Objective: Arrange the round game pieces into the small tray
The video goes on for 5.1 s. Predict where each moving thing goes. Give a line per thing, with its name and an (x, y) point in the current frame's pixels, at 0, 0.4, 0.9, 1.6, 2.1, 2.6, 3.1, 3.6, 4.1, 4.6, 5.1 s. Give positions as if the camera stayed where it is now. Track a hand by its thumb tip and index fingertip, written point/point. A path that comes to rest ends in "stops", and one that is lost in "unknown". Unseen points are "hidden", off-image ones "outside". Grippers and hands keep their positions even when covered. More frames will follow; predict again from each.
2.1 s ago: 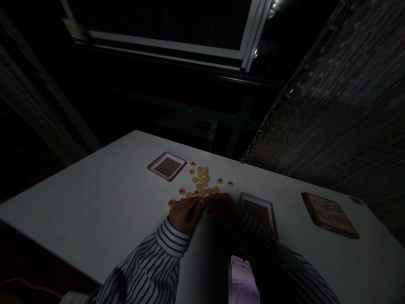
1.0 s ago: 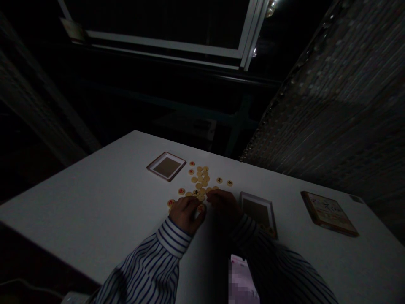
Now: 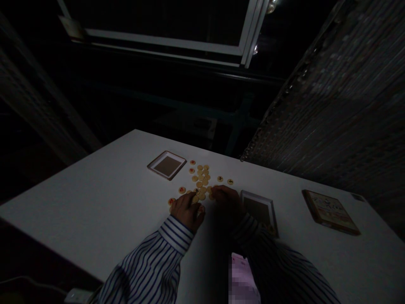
left hand: (201, 211)/(201, 205) (202, 210)/(201, 198) (169, 201)/(167, 193) (176, 213)/(174, 205) (177, 212)/(176, 207) (177, 209)/(177, 204) (177, 208)/(179, 206) (180, 210)/(181, 210) (185, 216)/(182, 206) (182, 214)/(179, 207) (182, 215)/(178, 205)
right hand: (213, 190)/(210, 192) (216, 189)/(213, 190) (217, 186)/(213, 187) (202, 190)/(198, 191) (197, 197)/(193, 198) (197, 198)/(194, 199) (193, 202)/(190, 201) (186, 208)/(180, 206) (188, 205)/(184, 206) (204, 188)/(201, 189) (205, 189)/(201, 189)

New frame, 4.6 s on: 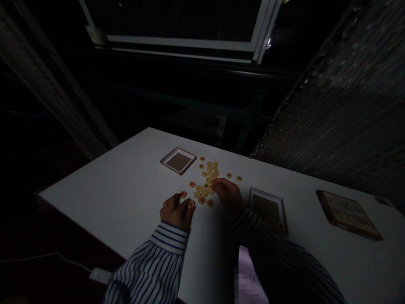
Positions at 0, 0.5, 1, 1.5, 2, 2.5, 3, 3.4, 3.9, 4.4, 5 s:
round wooden piece with black character: hidden hidden hidden hidden hidden (200, 187) (201, 176) (203, 174) (200, 177) (203, 175) (200, 182)
left hand: (192, 207)/(189, 200) (192, 207)/(188, 199) (196, 183)/(198, 178) (201, 189)/(202, 186) (202, 188)/(202, 186) (202, 187)/(202, 185) (201, 178)/(202, 176) (199, 175)/(200, 174) (199, 174)/(201, 177) (192, 171)/(193, 173) (188, 173)/(190, 173)
right hand: (214, 183)/(211, 184) (214, 184)/(211, 185) (218, 182)/(214, 182) (217, 184)/(213, 185) (216, 183)/(213, 185) (217, 183)/(213, 185) (217, 182)/(213, 183) (209, 180)/(205, 176) (204, 179)/(200, 175) (206, 177)/(203, 173) (201, 180)/(198, 179)

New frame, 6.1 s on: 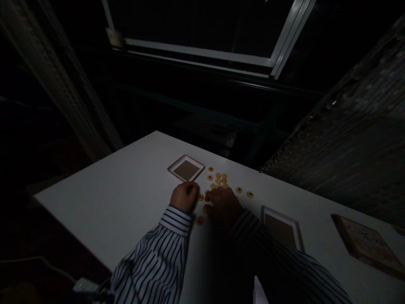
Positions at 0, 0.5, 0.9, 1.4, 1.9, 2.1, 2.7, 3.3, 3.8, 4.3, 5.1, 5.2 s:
round wooden piece with red character: hidden hidden (209, 191) (211, 193) (209, 198) (207, 202) (206, 206) hidden hidden hidden hidden hidden
round wooden game piece: hidden hidden hidden hidden hidden hidden hidden hidden (212, 204) (217, 201) (224, 213) (227, 216)
left hand: (197, 186)/(197, 185) (197, 186)/(198, 185) (204, 191)/(207, 185) (213, 197)/(214, 189) (210, 201)/(212, 195) (208, 205)/(211, 199) (207, 209)/(210, 202) (207, 208)/(212, 200) (205, 203)/(212, 194) (217, 207)/(217, 193) (225, 215)/(226, 211) (228, 217)/(228, 214)
right hand: (207, 205)/(207, 199) (206, 208)/(205, 204) (212, 191)/(210, 191) (214, 190)/(212, 190) (219, 195)/(217, 196) (221, 200)/(218, 200) (219, 208)/(217, 207) (214, 214)/(213, 210) (215, 211)/(213, 207) (220, 199)/(219, 197) (237, 198)/(237, 197) (241, 198)/(240, 197)

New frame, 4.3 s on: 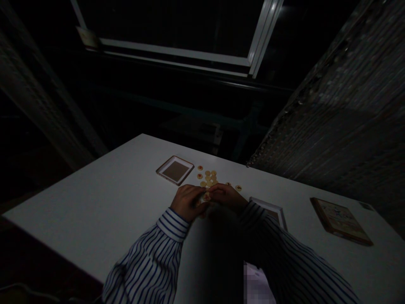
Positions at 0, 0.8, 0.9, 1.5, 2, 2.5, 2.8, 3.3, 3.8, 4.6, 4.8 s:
round wooden game piece: (206, 197) (214, 208) (217, 210) hidden hidden hidden hidden hidden hidden hidden hidden
left hand: (207, 203)/(206, 190) (216, 210)/(216, 205) (219, 211)/(218, 208) (226, 216)/(221, 214) (216, 194)/(218, 190) (216, 197)/(218, 191) (217, 198)/(220, 192) (226, 202)/(226, 193) (228, 201)/(228, 194) (225, 195)/(222, 192) (223, 193)/(222, 192)
right hand: (209, 195)/(209, 193) (226, 192)/(226, 191) (230, 192)/(229, 191) (232, 205)/(230, 198) (232, 205)/(229, 198) (229, 205)/(227, 200) (229, 204)/(228, 200) (231, 194)/(229, 196) (230, 194)/(229, 196) (227, 200)/(223, 191) (227, 199)/(224, 193)

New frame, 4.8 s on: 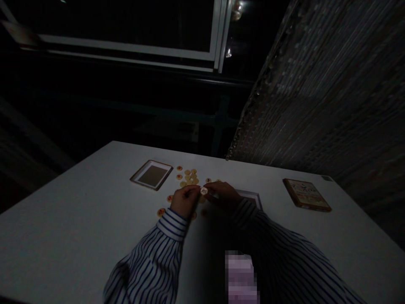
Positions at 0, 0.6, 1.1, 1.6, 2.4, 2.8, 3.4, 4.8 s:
round wooden game piece: (204, 191) (212, 193) (213, 198) hidden hidden hidden hidden hidden
round wooden piece with black character: hidden (193, 201) (193, 201) (192, 201) (193, 200) (192, 192) (196, 192) (194, 196)
left hand: (200, 190)/(201, 189) (186, 184)/(186, 182) (186, 193)/(187, 189) (192, 204)/(192, 199) (194, 204)/(193, 197) (194, 194)/(192, 189) (194, 192)/(197, 191) (185, 189)/(186, 191)
right hand: (205, 195)/(203, 190) (213, 196)/(213, 192) (212, 199)/(215, 196) (212, 198)/(213, 192) (210, 198)/(210, 191) (208, 196)/(207, 190) (201, 194)/(196, 188) (195, 200)/(195, 196)

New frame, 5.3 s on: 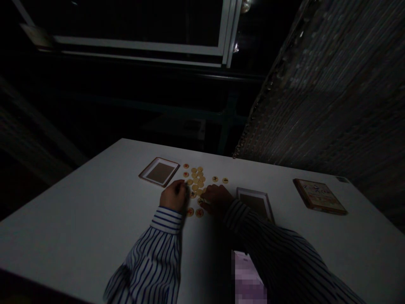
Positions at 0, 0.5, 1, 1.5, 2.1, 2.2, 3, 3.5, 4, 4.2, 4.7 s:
left hand: (184, 184)/(184, 182) (188, 185)/(188, 182) (197, 188)/(198, 185) (199, 189)/(201, 186) (206, 192)/(204, 184) (207, 192)/(204, 184) (210, 192)/(210, 186) (205, 191)/(204, 184) (207, 196)/(207, 189) (209, 198)/(209, 191) (210, 200)/(209, 195)
right hand: (201, 205)/(203, 199) (210, 196)/(208, 190) (214, 192)/(209, 186) (213, 189)/(211, 186) (211, 184)/(210, 187) (211, 184)/(210, 187) (213, 188)/(209, 185) (220, 183)/(214, 180) (218, 186)/(214, 185) (218, 187)/(215, 186) (217, 188)/(219, 189)

